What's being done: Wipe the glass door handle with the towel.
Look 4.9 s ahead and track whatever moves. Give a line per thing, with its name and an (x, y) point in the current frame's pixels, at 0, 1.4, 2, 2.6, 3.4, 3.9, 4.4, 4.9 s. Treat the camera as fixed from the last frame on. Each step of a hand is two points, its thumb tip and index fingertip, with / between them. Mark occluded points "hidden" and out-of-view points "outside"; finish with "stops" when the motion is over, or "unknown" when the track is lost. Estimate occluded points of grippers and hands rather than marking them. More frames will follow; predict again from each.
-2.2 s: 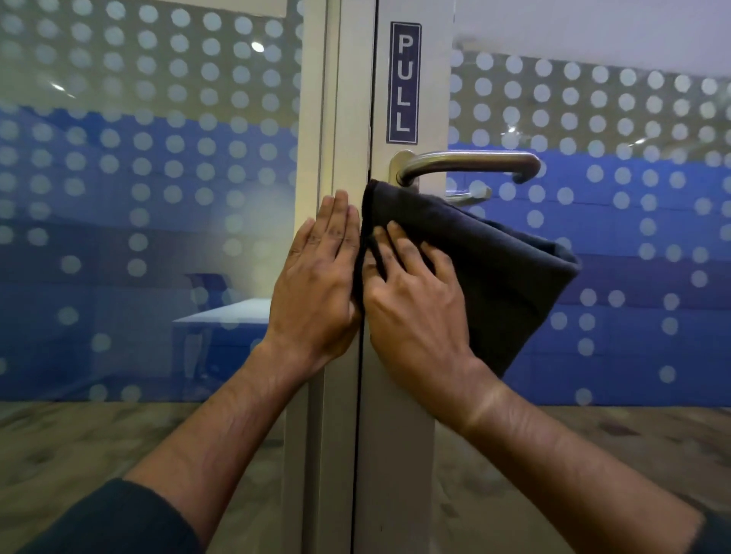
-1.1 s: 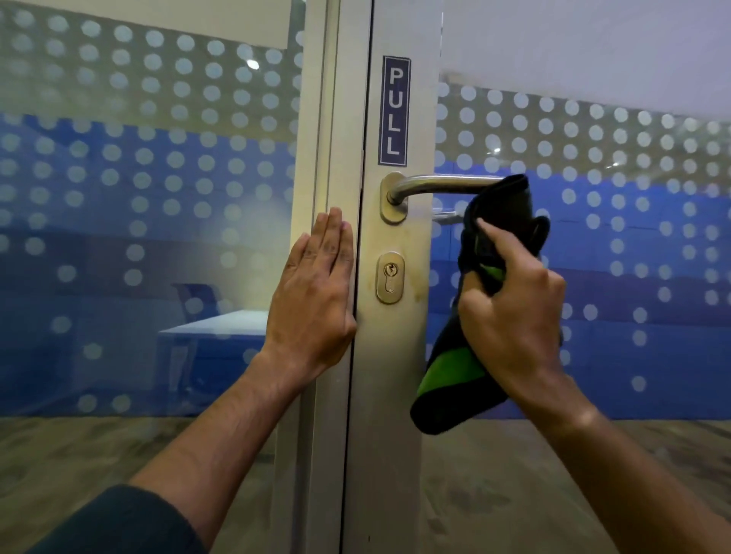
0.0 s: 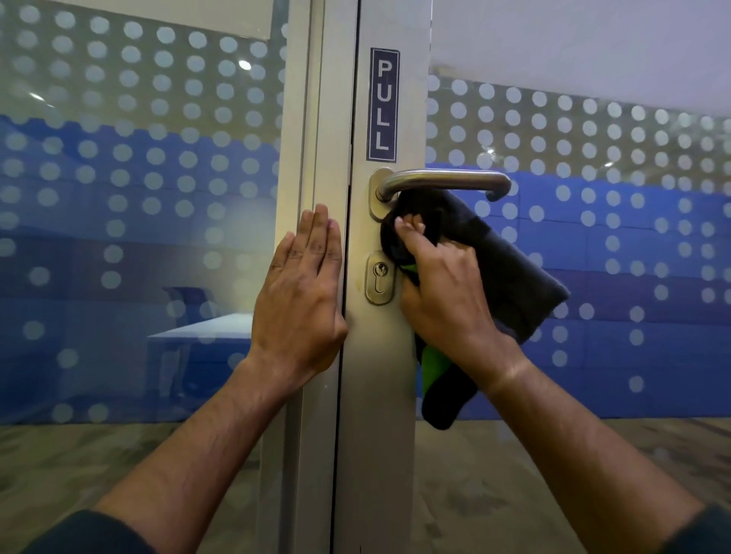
dark grey and green towel: (485, 286) (468, 335) (455, 314) (456, 317) (465, 304) (461, 313) (461, 310) (523, 333)
right hand: (408, 270)/(403, 216) (472, 297)/(478, 247) (378, 327)/(363, 287) (389, 331)/(371, 291) (410, 307)/(395, 268) (359, 343)/(346, 301) (350, 316)/(350, 268) (458, 334)/(462, 278)

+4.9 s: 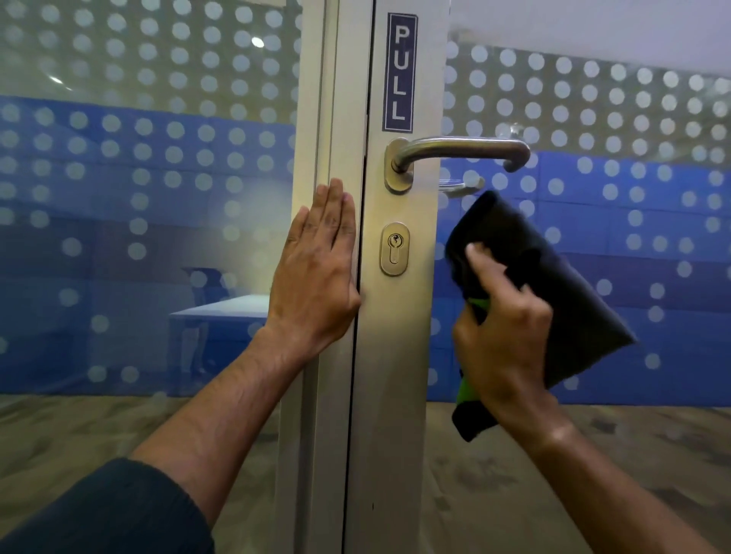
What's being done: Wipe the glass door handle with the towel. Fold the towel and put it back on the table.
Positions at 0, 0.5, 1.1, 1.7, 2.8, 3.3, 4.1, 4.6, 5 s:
dark grey and green towel: (537, 303) (501, 282) (518, 265) (497, 297) (467, 261) (472, 189) outside hidden hidden
left hand: (344, 261)/(344, 188) (344, 262)/(345, 187) (345, 260)/(346, 188) (345, 262)/(346, 187) (373, 236)/(354, 175) (378, 120)/(355, 80) outside unknown
right hand: (470, 304)/(476, 249) (425, 286)/(427, 242) (446, 247)/(446, 193) (418, 311)/(406, 260) (426, 296)/(426, 232) (448, 196)/(426, 126) outside unknown

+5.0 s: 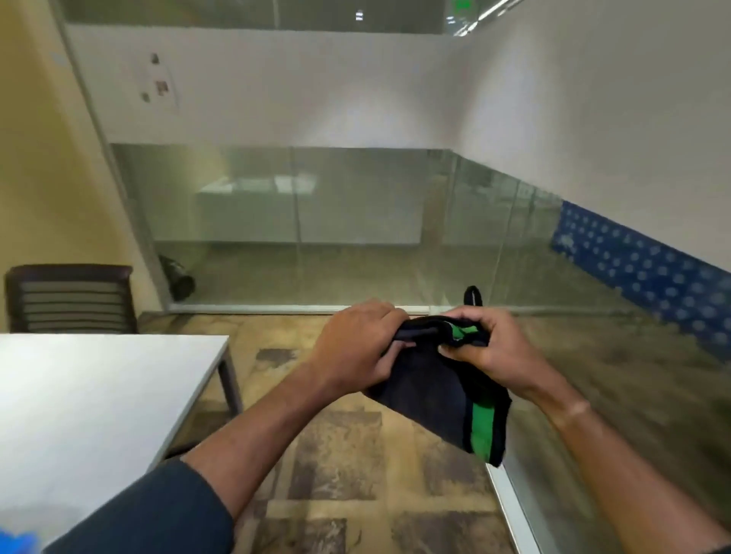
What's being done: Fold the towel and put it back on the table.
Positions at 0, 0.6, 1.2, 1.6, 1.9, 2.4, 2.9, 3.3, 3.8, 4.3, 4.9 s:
dark grey and green towel: (440, 383) (55, 461) outside outside outside outside outside outside outside outside outside
left hand: (405, 340)/(397, 330) (4, 420)/(8, 400) outside outside outside outside outside outside outside outside outside
right hand: (441, 351)/(431, 327) (84, 424)/(83, 393) outside outside outside outside outside outside outside outside outside

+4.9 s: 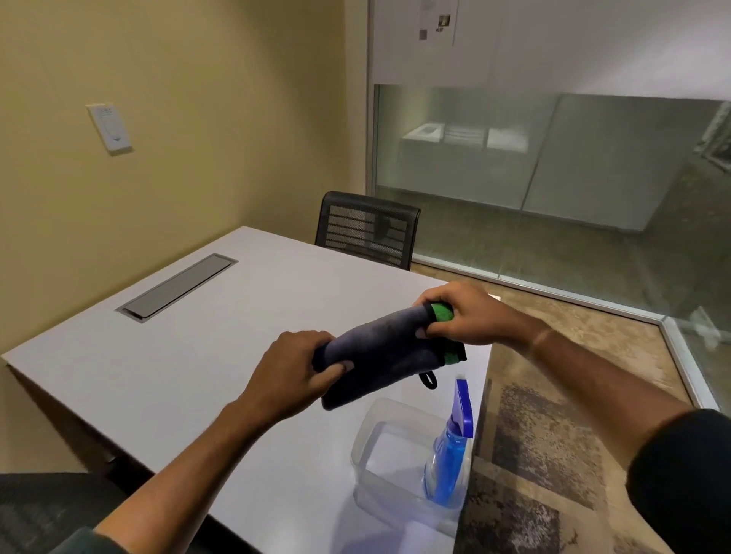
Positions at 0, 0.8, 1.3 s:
dark grey and green towel: (388, 352) (388, 429) (394, 440)
left hand: (350, 359)/(338, 358) (369, 439)/(360, 446) (376, 432)/(367, 432)
right hand: (419, 331)/(413, 320) (402, 401)/(392, 387) (396, 410)/(386, 395)

